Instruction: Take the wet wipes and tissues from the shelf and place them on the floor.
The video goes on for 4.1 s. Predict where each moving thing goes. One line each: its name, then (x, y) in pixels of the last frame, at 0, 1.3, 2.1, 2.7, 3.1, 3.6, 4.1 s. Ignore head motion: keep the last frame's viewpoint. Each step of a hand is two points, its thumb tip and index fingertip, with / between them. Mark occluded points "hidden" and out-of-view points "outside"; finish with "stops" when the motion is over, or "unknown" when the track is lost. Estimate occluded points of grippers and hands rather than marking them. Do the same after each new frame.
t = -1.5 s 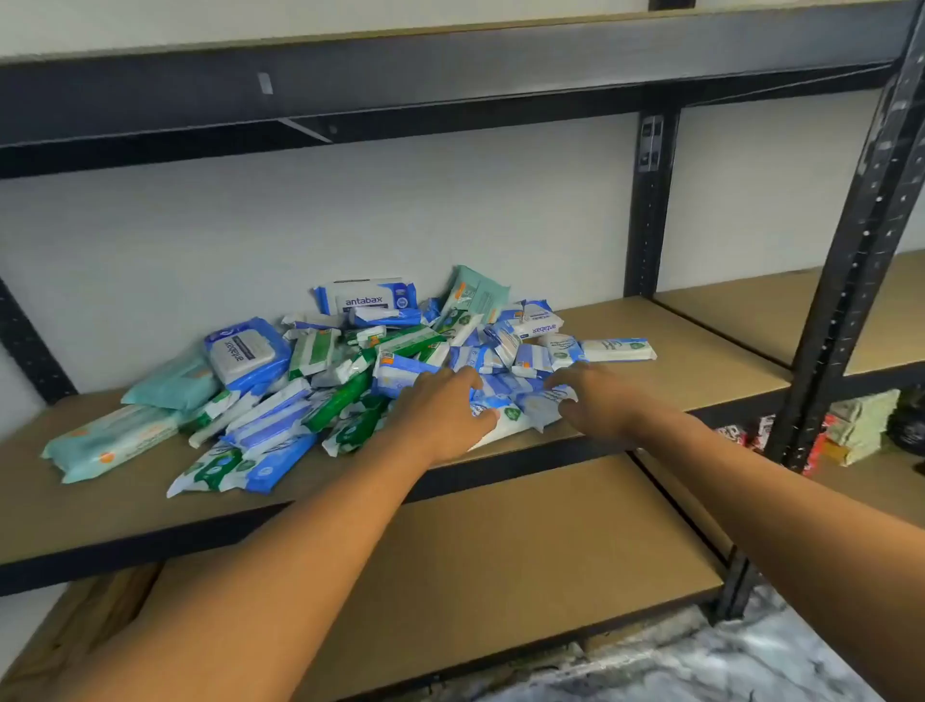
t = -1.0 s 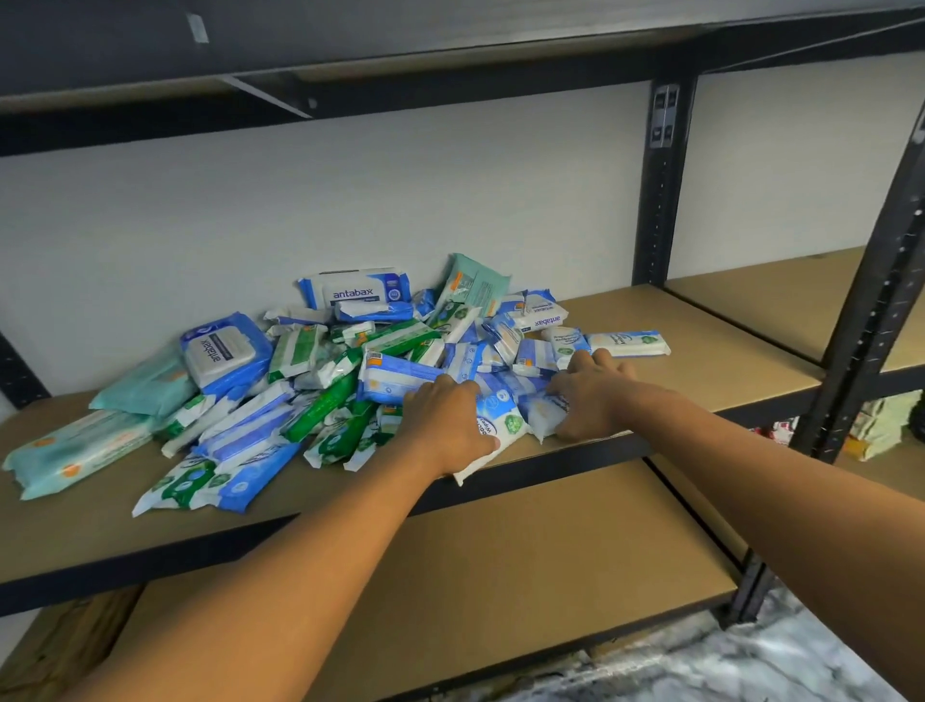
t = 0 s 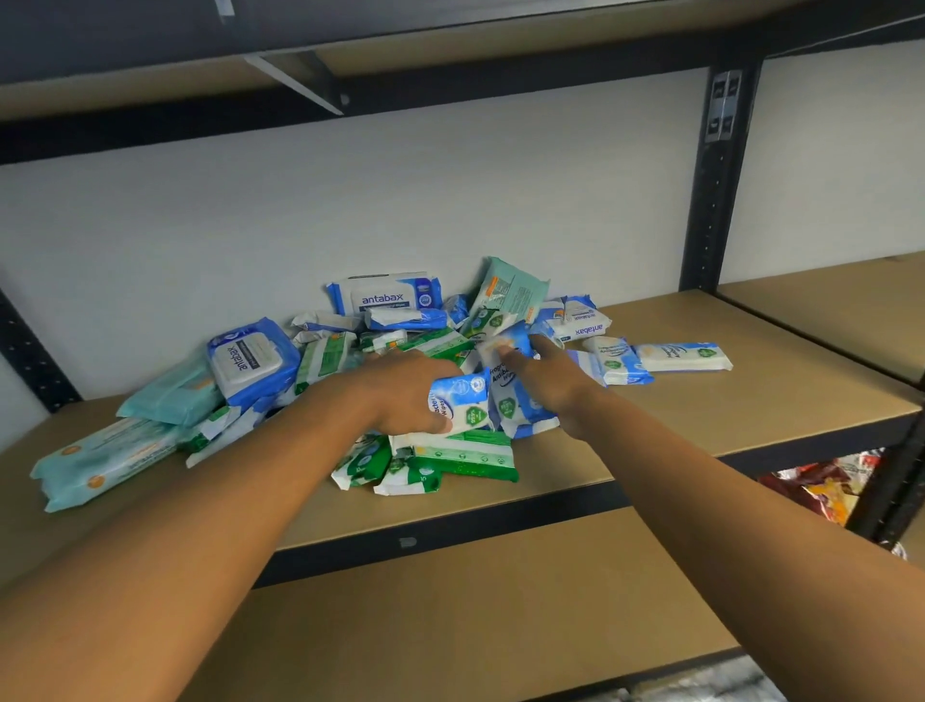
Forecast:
blue and white wet wipe packs: (457, 404) (478, 644) outside outside stops
blue and white wet wipe packs: (517, 385) (648, 574) outside outside stops
blue and white wet wipe packs: hidden hidden hidden hidden hidden (544, 410) (527, 423)
blue and white wet wipe packs: hidden hidden hidden hidden (644, 397) (590, 370) (583, 375)
left hand: (453, 424)/(467, 372) (498, 507)/(498, 451) outside outside/(611, 701) (621, 524)/(625, 496) (546, 398)/(530, 370) (551, 419)/(519, 377)
right hand: (499, 343)/(513, 339) (624, 466)/(591, 425) outside (640, 697)/(627, 692) (662, 499)/(648, 496) (600, 367)/(596, 360) (572, 378)/(584, 352)

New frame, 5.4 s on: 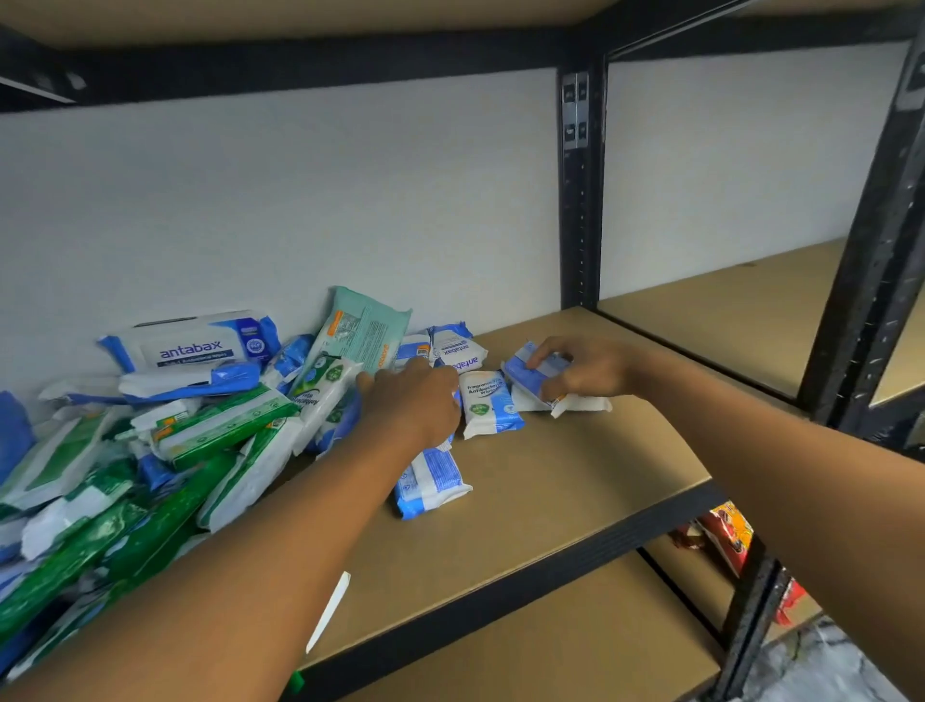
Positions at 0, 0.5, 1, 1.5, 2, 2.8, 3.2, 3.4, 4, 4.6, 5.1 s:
blue and white wet wipe packs: (431, 398) (429, 378) outside outside outside stops
blue and white wet wipe packs: (538, 376) (555, 380) outside outside outside stops
blue and white wet wipe packs: hidden hidden (368, 424) (368, 424) (368, 424) (368, 424) (385, 418) (385, 416) (385, 430) (402, 401) (398, 459)
blue and white wet wipe packs: (431, 482) (431, 482) (431, 482) (431, 482) (431, 482) (431, 482) (446, 452) (438, 453) (473, 479) (479, 401) (486, 428)
left hand: (452, 394)/(451, 380) (441, 394)/(445, 371) outside outside outside (346, 553)/(342, 518) (380, 444)/(369, 411) (382, 444)/(381, 411) (383, 477)/(380, 427) (410, 433)/(405, 395) (427, 477)/(417, 427)
right hand: (541, 395)/(526, 368) (552, 412)/(536, 369) outside outside outside (447, 534)/(445, 531) (418, 437)/(428, 436) (389, 457)/(413, 430) (434, 469)/(426, 455) (441, 398)/(458, 385) (460, 459)/(457, 428)

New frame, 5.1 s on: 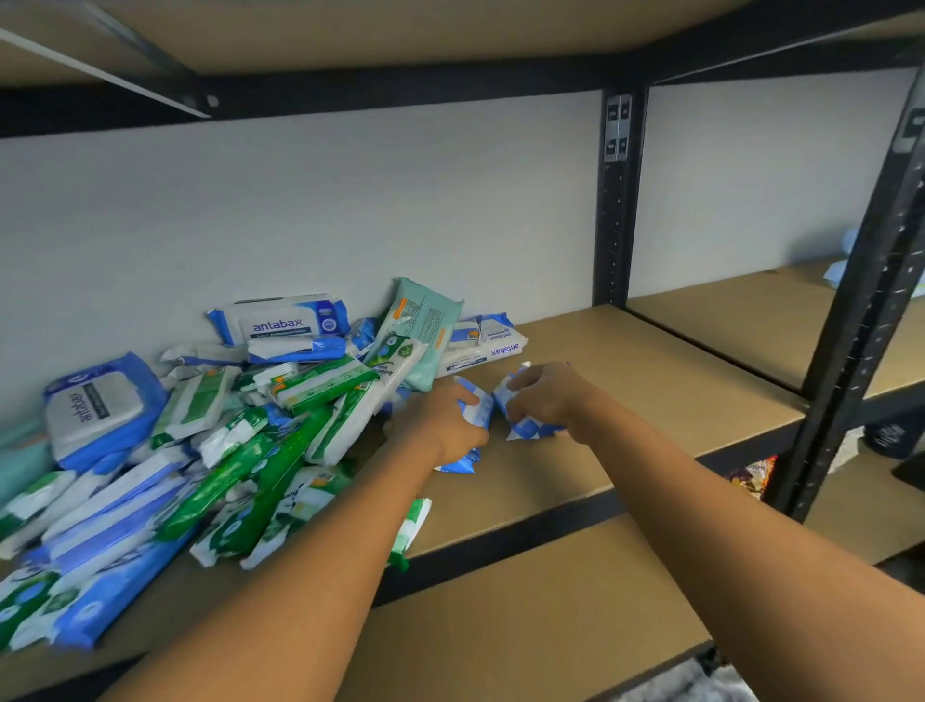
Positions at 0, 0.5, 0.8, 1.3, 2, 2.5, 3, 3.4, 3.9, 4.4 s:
blue and white wet wipe packs: (462, 420) (515, 624) outside outside outside hidden hidden hidden hidden hidden
blue and white wet wipe packs: (525, 405) (641, 654) outside outside outside hidden hidden hidden hidden hidden
green and white wet wipe packs: hidden (219, 483) (219, 483) (219, 483) (219, 483) (219, 483) (221, 479) (121, 541) (128, 470) (165, 476)
green and white wet wipe packs: (408, 530) (408, 530) (408, 530) (408, 530) (408, 530) (408, 530) (340, 527) (303, 512) (233, 461) (227, 472)
left hand: (485, 435)/(475, 396) (536, 658)/(524, 575) outside outside outside (169, 565)/(166, 516) (223, 508)/(189, 463) (93, 522)/(112, 490) (142, 467)/(91, 425) (189, 464)/(195, 428)
right hand: (514, 422)/(509, 399) (611, 656)/(601, 573) outside outside outside (299, 534)/(304, 507) (327, 538)/(323, 473) (271, 508)/(321, 452) (257, 447)/(266, 414) (249, 453)/(240, 440)

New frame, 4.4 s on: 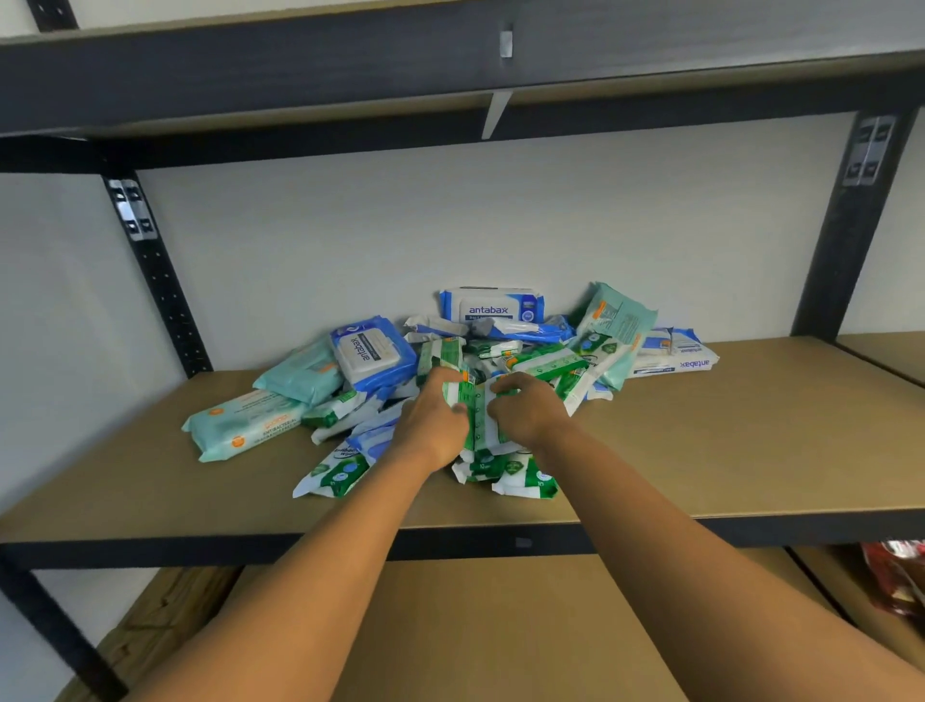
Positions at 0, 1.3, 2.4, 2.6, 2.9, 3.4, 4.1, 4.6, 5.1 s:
green and white wet wipe packs: (460, 405) outside outside hidden hidden hidden hidden hidden hidden
green and white wet wipe packs: (499, 412) outside outside stops
green and white wet wipe packs: hidden (492, 452) (492, 452) (492, 452) (500, 453) (484, 460) (523, 401) (555, 350) (578, 374)
green and white wet wipe packs: (525, 476) (525, 476) (525, 476) (525, 476) (532, 473) (532, 481) (591, 404) (575, 406) (618, 411)
left hand: (460, 402)/(462, 377) outside (500, 493)/(498, 466) (483, 444)/(477, 419) (507, 454)/(499, 430) (489, 469)/(489, 448) (514, 399)/(527, 380) (551, 369)/(551, 353) (583, 394)/(581, 373)
right hand: (499, 404)/(487, 394) outside (554, 487)/(547, 486) (545, 451)/(546, 449) (530, 459)/(527, 455) (535, 488)/(534, 476) (582, 422)/(585, 383) (566, 404)/(558, 386) (601, 396)/(589, 389)

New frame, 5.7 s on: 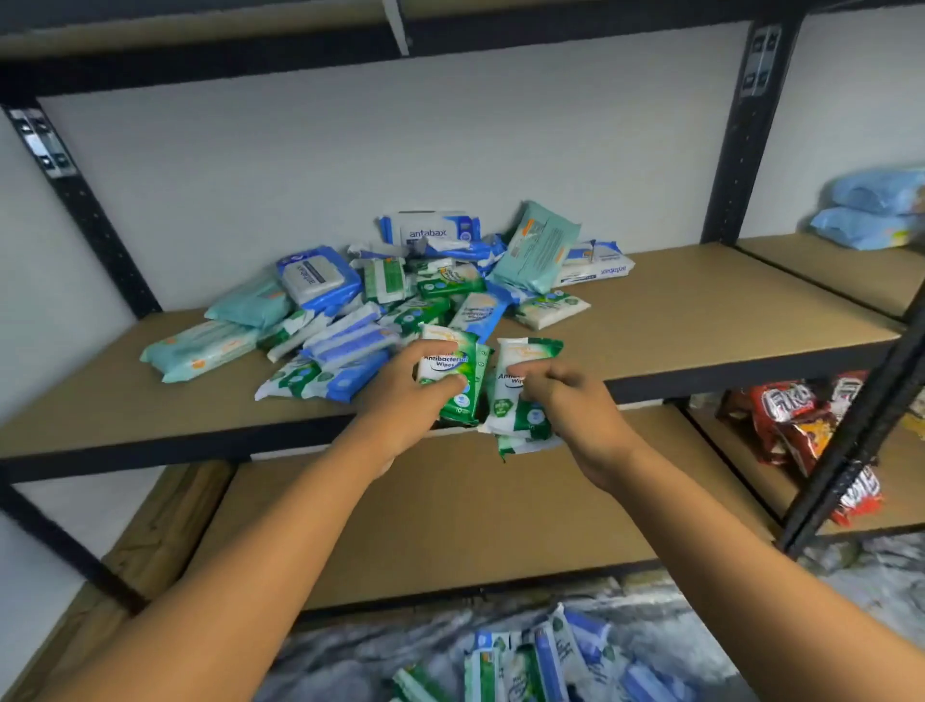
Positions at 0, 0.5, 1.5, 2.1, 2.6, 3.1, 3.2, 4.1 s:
green and white wet wipe packs: (451, 372) (431, 631) outside hidden hidden hidden hidden hidden
green and white wet wipe packs: (520, 388) (485, 626) outside hidden hidden hidden hidden hidden
blue and white wet wipe packs: (344, 327) (344, 327) (344, 327) (344, 327) (353, 324) (333, 292) (339, 316) (363, 364)
blue and white wet wipe packs: (356, 346) (356, 346) (356, 346) (356, 346) (362, 347) (401, 335) (430, 336) (465, 328)
left hand: (466, 370)/(462, 342) (447, 630)/(444, 599) (374, 475)/(373, 458) (307, 325)/(318, 312) (335, 320)/(369, 315) (334, 295)/(327, 269) (342, 317)/(323, 281) (374, 355)/(364, 349)
right hand: (527, 390)/(506, 377) (490, 614)/(475, 612) (401, 463)/(393, 454) (352, 326)/(344, 332) (360, 328)/(354, 331) (402, 316)/(407, 304) (431, 320)/(429, 305) (436, 318)/(450, 301)

